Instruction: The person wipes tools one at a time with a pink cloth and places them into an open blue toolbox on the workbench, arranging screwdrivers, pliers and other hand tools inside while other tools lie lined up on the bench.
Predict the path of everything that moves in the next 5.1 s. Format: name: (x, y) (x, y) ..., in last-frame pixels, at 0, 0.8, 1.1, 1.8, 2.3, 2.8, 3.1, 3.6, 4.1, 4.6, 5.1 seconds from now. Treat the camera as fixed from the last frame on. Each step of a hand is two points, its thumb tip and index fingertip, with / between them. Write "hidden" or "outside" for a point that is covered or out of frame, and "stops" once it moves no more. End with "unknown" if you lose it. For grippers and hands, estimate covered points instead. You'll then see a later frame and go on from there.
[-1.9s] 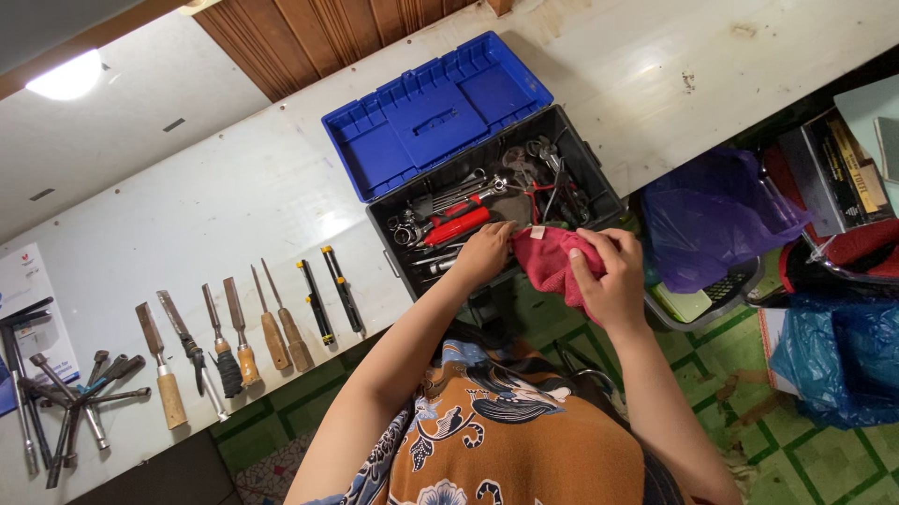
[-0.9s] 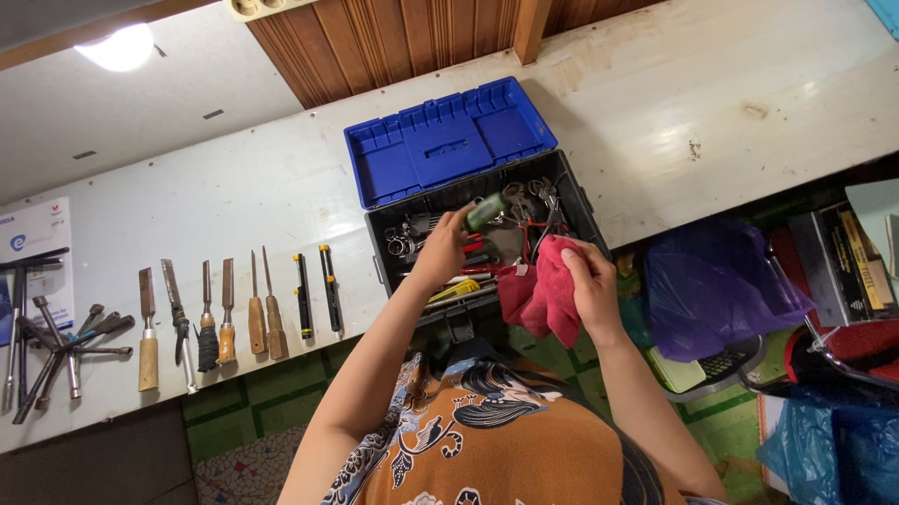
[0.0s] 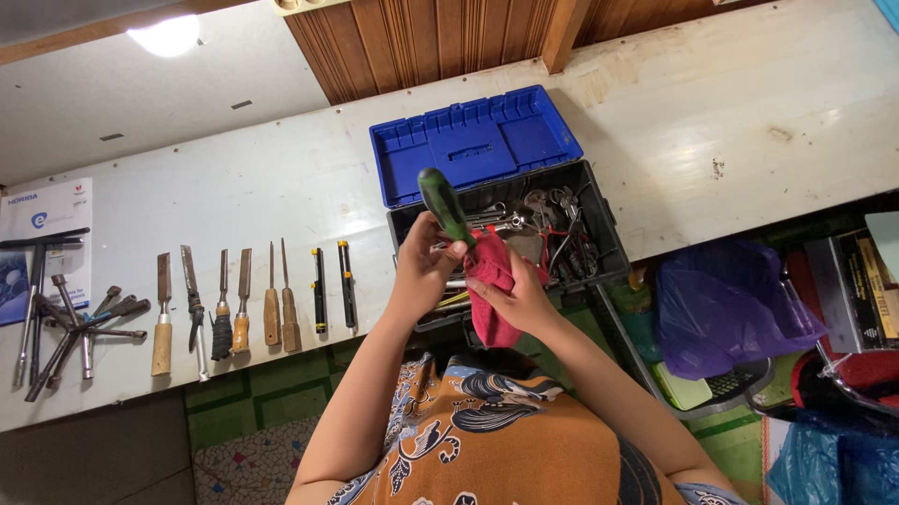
pink cloth: (492, 288) (448, 329) (443, 320) (435, 309) (384, 309) (390, 302) (399, 295) (449, 320) (444, 308) (442, 308) (453, 323)
long green-handled screwdriver: (458, 233) (364, 214) (387, 228) (336, 208) (355, 235) (364, 243) (401, 254) (378, 215) (440, 241) (441, 255) (384, 230)
left hand: (465, 244)/(458, 223) (360, 214)/(359, 187) (381, 228)/(383, 202) (326, 203)/(330, 190) (349, 236)/(355, 222) (362, 244)/(363, 226) (401, 260)/(399, 241) (371, 212)/(370, 199) (436, 245)/(432, 222) (439, 259)/(435, 239) (382, 232)/(377, 218)
right hand: (470, 285)/(477, 249) (431, 301)/(427, 284) (422, 290)/(420, 263) (403, 317)/(412, 278) (391, 264)/(384, 263) (428, 256)/(398, 267) (390, 286)/(406, 264) (454, 305)/(468, 288) (448, 281)/(455, 260) (440, 283)/(457, 273) (444, 294)/(469, 294)

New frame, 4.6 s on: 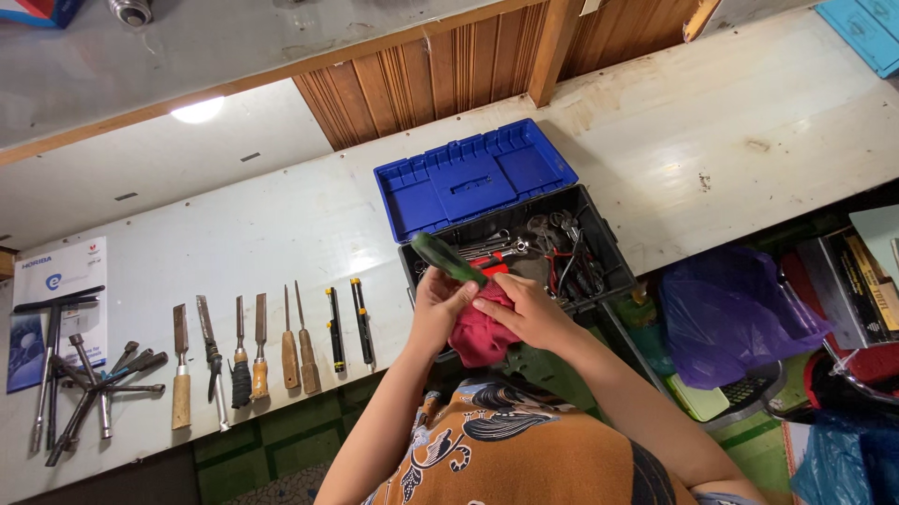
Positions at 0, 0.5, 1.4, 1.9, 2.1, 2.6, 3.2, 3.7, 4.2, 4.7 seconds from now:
pink cloth: (482, 330) (492, 344) (469, 330) (481, 343) (462, 335) (474, 345) (476, 345) (469, 338) (502, 288) (512, 271)
long green-handled screwdriver: (475, 279) (418, 259) (459, 286) (394, 257) (445, 282) (403, 259) (374, 252) (359, 258) (401, 250) (480, 317)
left hand: (474, 283)/(467, 264) (418, 262)/(410, 248) (461, 295)/(455, 278) (386, 257)/(378, 243) (442, 285)/(433, 263) (393, 258)/(385, 234) (360, 247)/(353, 229) (386, 260)/(394, 238) (407, 279)/(417, 273) (477, 313)/(475, 325)
right hand: (478, 306)/(492, 295) (480, 316)/(504, 314) (453, 320)/(475, 299) (468, 330)/(491, 314) (452, 323)/(475, 306) (465, 325)/(483, 318) (469, 329)/(483, 319) (459, 319)/(482, 312) (569, 250)/(523, 250) (566, 298)/(522, 266)

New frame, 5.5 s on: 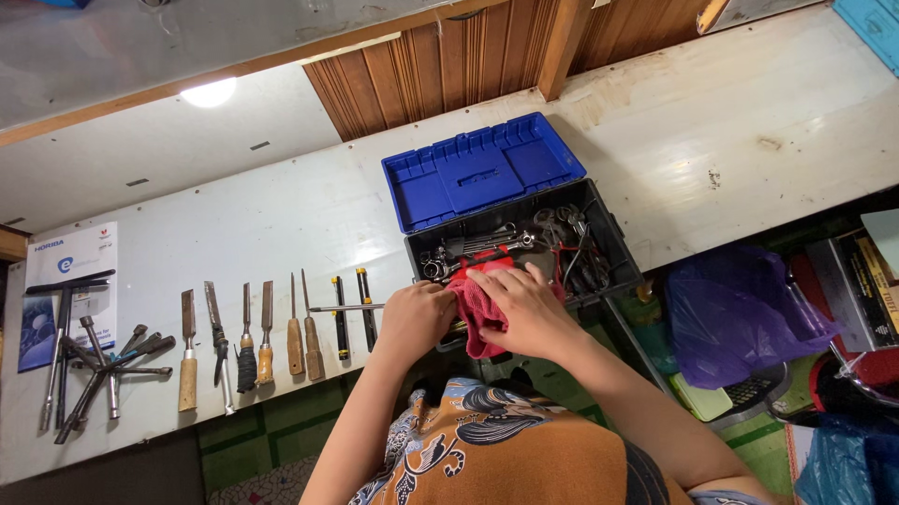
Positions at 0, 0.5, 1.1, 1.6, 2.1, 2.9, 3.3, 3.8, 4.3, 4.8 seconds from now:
pink cloth: (482, 306) (476, 319) (502, 343) (523, 318) (505, 323) (510, 306) (493, 331) (474, 337) (496, 309) (492, 353)
long green-handled screwdriver: (421, 304) (407, 306) (424, 315) (435, 308) (461, 261) (427, 274) (400, 278) (425, 275) (422, 282) (394, 291)
left hand: (454, 305)/(445, 309) (441, 311)/(434, 309) (460, 323)/(453, 311) (458, 320)/(458, 313) (422, 276)/(398, 258) (427, 272)/(439, 274) (395, 267)/(401, 270) (429, 275)/(441, 283) (419, 271)/(430, 286) (379, 274)/(389, 281)
right hand: (484, 331)/(470, 271) (490, 332)/(486, 281) (491, 321)/(497, 311) (508, 313)/(492, 280) (493, 311)/(490, 296) (502, 294)/(493, 265) (490, 329)/(481, 305) (466, 340)/(456, 301) (496, 297)/(493, 245) (485, 332)/(470, 304)

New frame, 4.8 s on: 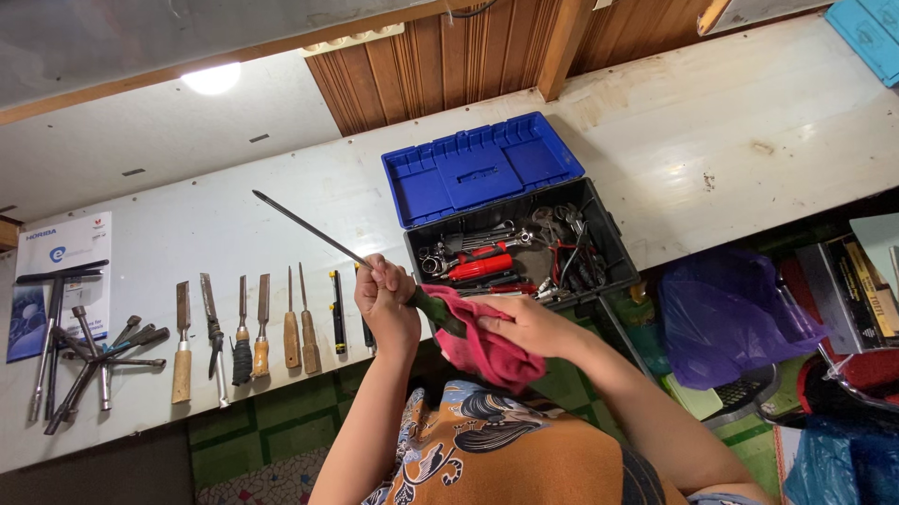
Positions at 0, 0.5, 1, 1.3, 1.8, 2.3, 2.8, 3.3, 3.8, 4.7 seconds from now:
pink cloth: (486, 345) (469, 343) (488, 292) (484, 361) (466, 295) (491, 357) (479, 339) (490, 279) (508, 265) (483, 253)
long green-handled screwdriver: (389, 281) (414, 279) (420, 277) (431, 284) (399, 277) (433, 272) (412, 259) (457, 237) (457, 240) (485, 240)
left hand: (374, 263)/(384, 270) (410, 270)/(424, 284) (408, 260)/(419, 264) (431, 280)/(443, 286) (391, 264)/(397, 266) (433, 263)/(440, 272) (400, 246)/(410, 242) (459, 251)/(480, 251) (462, 252)/(481, 255) (481, 272)/(494, 268)
right hand: (480, 323)/(464, 296) (451, 341)/(444, 291) (494, 292)/(507, 239) (464, 332)/(454, 302) (455, 354)/(445, 305) (467, 307)/(473, 316) (462, 333)/(472, 287) (474, 320)/(492, 261) (504, 288)/(509, 253) (493, 286)/(489, 250)

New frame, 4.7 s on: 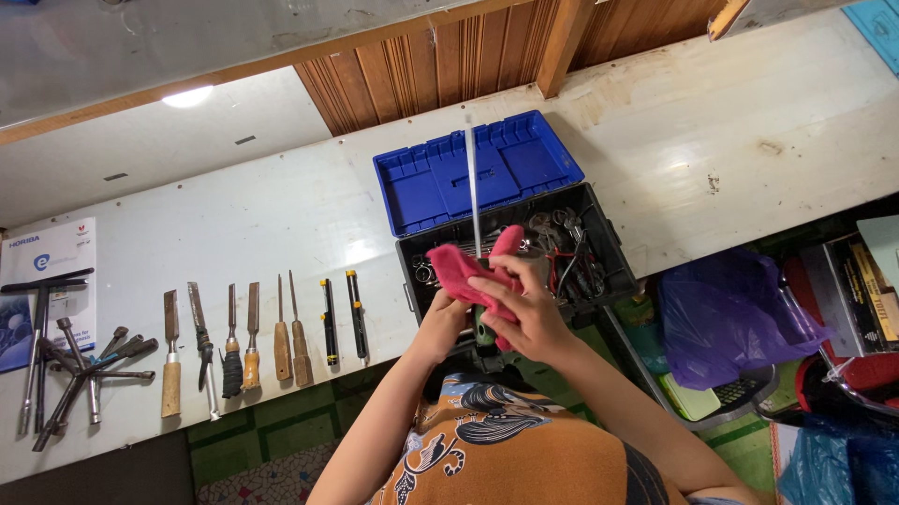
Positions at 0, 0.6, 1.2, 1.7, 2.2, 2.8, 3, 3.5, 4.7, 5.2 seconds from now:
pink cloth: (475, 278) (528, 259) (549, 292) (547, 297) (563, 286) (565, 281) (540, 283) (395, 354) (258, 401) (162, 432)
long green-handled screwdriver: (479, 255) (469, 297) (476, 314) (472, 316) (459, 315) (378, 332) (309, 327) (232, 369) (137, 335) (137, 292)
left hand: (474, 289)/(489, 284) (453, 314)/(452, 302) (456, 331)/(458, 313) (465, 334)/(463, 309) (442, 332)/(444, 309) (361, 356)/(368, 339) (297, 356)/(307, 339) (251, 408)/(258, 378) (189, 354)/(173, 343) (177, 310)/(163, 300)
right hand: (486, 311)/(481, 275) (524, 255)/(528, 227) (487, 319)/(495, 300) (476, 330)/(483, 303) (490, 296)/(519, 291) (545, 242)/(572, 248) (531, 239)/(549, 248) (375, 319)/(389, 321) (235, 374)/(248, 363) (144, 409)/(166, 390)

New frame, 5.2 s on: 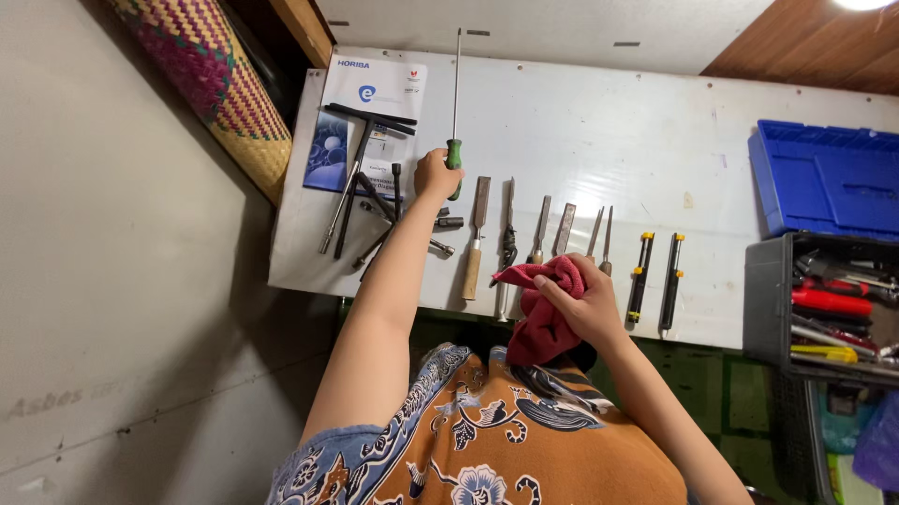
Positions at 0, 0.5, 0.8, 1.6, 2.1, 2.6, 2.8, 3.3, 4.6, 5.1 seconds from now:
pink cloth: (544, 309) (546, 312) (550, 315) (684, 326) (842, 404) (897, 443) outside (888, 388) outside outside
long green-handled screwdriver: (454, 137) (468, 143) (465, 138) (493, 142) stops
translucent red-handled screwdriver: (851, 338) (851, 338) (851, 338) (851, 338) (851, 338) (851, 338) (851, 338) (867, 309) outside outside
left hand: (462, 171)/(448, 154) (476, 176)/(462, 165) (479, 170)/(459, 140) (667, 339)/(669, 316) (866, 378)/(846, 362) (767, 305)/(770, 297) (718, 298)/(718, 297) (771, 301)/(773, 298) outside outside
right hand: (539, 279)/(550, 268) (545, 284)/(556, 280) (560, 285)/(570, 286) (760, 344)/(787, 344) (823, 409)/(896, 402) outside outside outside outside outside

